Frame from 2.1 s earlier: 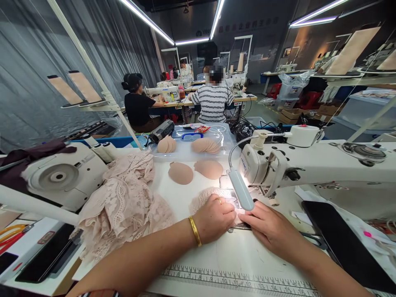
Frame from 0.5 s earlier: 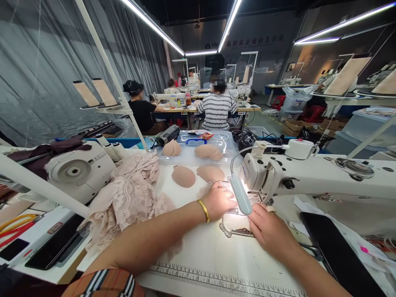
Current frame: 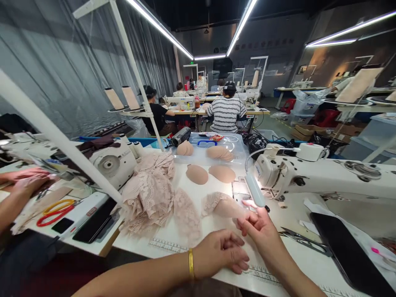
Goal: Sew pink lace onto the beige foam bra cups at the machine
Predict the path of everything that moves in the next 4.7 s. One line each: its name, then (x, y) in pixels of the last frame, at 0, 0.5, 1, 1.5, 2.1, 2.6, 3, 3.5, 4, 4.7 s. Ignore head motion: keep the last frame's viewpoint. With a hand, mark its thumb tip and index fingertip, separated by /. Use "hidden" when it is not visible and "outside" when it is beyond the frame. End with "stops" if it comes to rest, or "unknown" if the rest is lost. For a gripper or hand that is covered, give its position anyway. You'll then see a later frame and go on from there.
beige foam bra cup with pink lace: (223, 205) (233, 238) (241, 235) (244, 235) (244, 231) (236, 224) (252, 239) (266, 233) (267, 230) (262, 223)
left hand: (244, 245)/(241, 237) (230, 243)/(235, 226) (222, 205)/(235, 212) (231, 208)/(232, 211) (241, 211)/(239, 209) (236, 206)/(236, 205) (236, 243)/(241, 245) (250, 240)/(257, 241) (259, 243)/(265, 241) (251, 228)/(253, 228)
right hand: (239, 216)/(241, 204) (249, 217)/(235, 209) (245, 237)/(257, 215) (253, 233)/(261, 214) (252, 232)/(259, 215) (251, 247)/(259, 217) (255, 215)/(252, 223) (263, 212)/(257, 219) (267, 211)/(257, 212) (268, 211)/(260, 215)

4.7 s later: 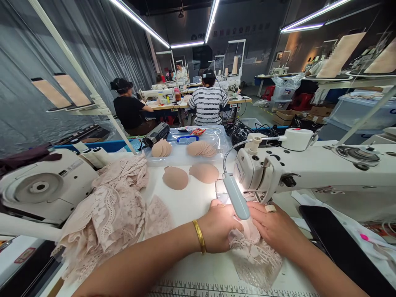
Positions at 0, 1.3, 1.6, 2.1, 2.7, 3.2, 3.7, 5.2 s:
beige foam bra cup with pink lace: (250, 233) (240, 221) (238, 221) (236, 214) (234, 215) (236, 210) (235, 209) (232, 203)
left hand: (238, 242)/(240, 242) (218, 218)/(228, 221) (220, 219)/(233, 221) (232, 243)/(225, 222) (218, 223)/(230, 226) (220, 214)/(227, 220) (222, 214)/(224, 218) (229, 223)/(226, 223)
right hand: (256, 215)/(247, 221) (263, 212)/(252, 215) (263, 214)/(249, 206) (256, 217)/(250, 221) (258, 218)/(254, 226) (251, 213)/(240, 206) (253, 213)/(242, 206) (253, 218)/(248, 218)

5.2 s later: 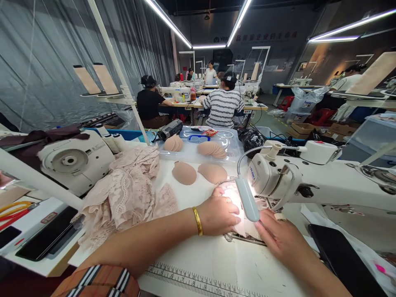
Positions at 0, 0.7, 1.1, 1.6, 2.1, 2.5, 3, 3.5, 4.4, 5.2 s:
beige foam bra cup with pink lace: (239, 205) (232, 193) (230, 189) stops
pink lace piece: (166, 202) (166, 202) (166, 202) (195, 243) (208, 252) (202, 276) (203, 257) (206, 247) outside (230, 226)
beige foam bra cup: (184, 173) (184, 173) (184, 173) (184, 173) (184, 173) (184, 173) (184, 173) (192, 176) (202, 278) (226, 223)
left hand: (232, 224)/(230, 223) (240, 222)/(232, 221) (235, 234)/(231, 225) (192, 281)/(189, 263) (208, 240)/(204, 242) (215, 248)/(203, 235) (205, 210)/(200, 204) (193, 173)/(191, 169) outside/(220, 257) (227, 230)/(221, 225)
right hand: (258, 223)/(252, 223) (255, 223)/(251, 229) (258, 223)/(254, 227) (230, 256)/(224, 251) (218, 245)/(217, 225) (223, 244)/(221, 243) (232, 224)/(230, 235) (233, 219)/(227, 223) (237, 266)/(234, 279) (248, 226)/(239, 233)

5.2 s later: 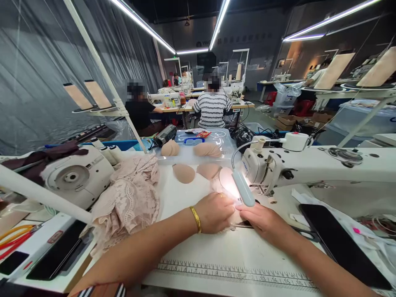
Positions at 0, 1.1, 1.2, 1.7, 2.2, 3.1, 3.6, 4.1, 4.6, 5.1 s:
pink lace piece: (233, 216) (228, 215) (228, 215) (234, 205) (233, 202) (211, 219) (224, 246) (229, 245) (234, 242) (259, 261)
beige foam bra cup: (229, 215) (231, 217) (231, 217) (233, 204) (233, 201) (219, 218) (227, 249) (233, 246) (238, 244) (259, 254)
left hand: (230, 221)/(224, 217) (239, 220)/(236, 218) (239, 220)/(236, 218) (238, 209)/(233, 210) (237, 207)/(235, 207) (241, 272)/(238, 251) (213, 223)/(222, 224) (225, 235)/(227, 220) (232, 223)/(233, 217) (248, 284)/(248, 265)
right hand: (248, 214)/(241, 221) (256, 222)/(247, 228) (256, 221)/(246, 226) (254, 211)/(249, 216) (255, 209)/(253, 216) (227, 216)/(232, 199) (236, 237)/(242, 212) (243, 231)/(244, 206) (243, 233)/(250, 205) (255, 230)/(250, 215)

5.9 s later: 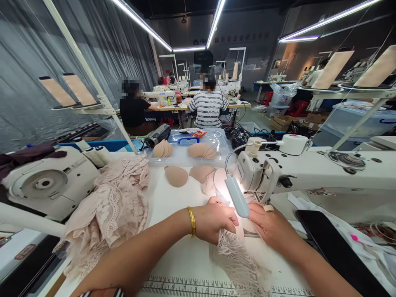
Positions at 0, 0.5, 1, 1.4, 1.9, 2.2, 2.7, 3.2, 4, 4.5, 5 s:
pink lace piece: (240, 253) (240, 249) (241, 238) (238, 232) (243, 224) (243, 223) (238, 212) (235, 211) (238, 209) (236, 206) (236, 205)
beige foam bra cup: (243, 233) (241, 229) (238, 223) (235, 215) (237, 210) (237, 209) (232, 204) (231, 206) (233, 203) stops
left hand: (226, 247)/(226, 244) (227, 241)/(222, 238) (222, 224)/(218, 228) (216, 214)/(219, 223) (230, 210)/(228, 217) unknown
right hand: (252, 216)/(240, 221) (252, 217)/(241, 220) (250, 224)/(239, 226) (253, 229)/(242, 233) (257, 213)/(248, 210) (258, 214)/(248, 208) (253, 221)/(243, 222) (257, 220)/(241, 215) unknown

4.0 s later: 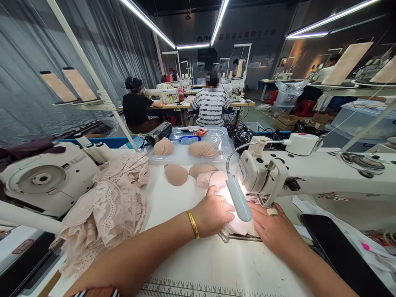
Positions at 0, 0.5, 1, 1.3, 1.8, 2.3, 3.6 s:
beige foam bra cup with pink lace: (208, 179) (208, 179) (208, 179) (208, 179) (208, 179) (208, 179) (207, 200)
pink lace piece: (239, 210) (237, 208) (237, 207) (237, 207) (234, 205) (229, 197) (233, 210)
beige foam bra cup: (234, 204) (234, 203) (233, 203) (233, 203) (229, 198) (226, 193) (228, 206)

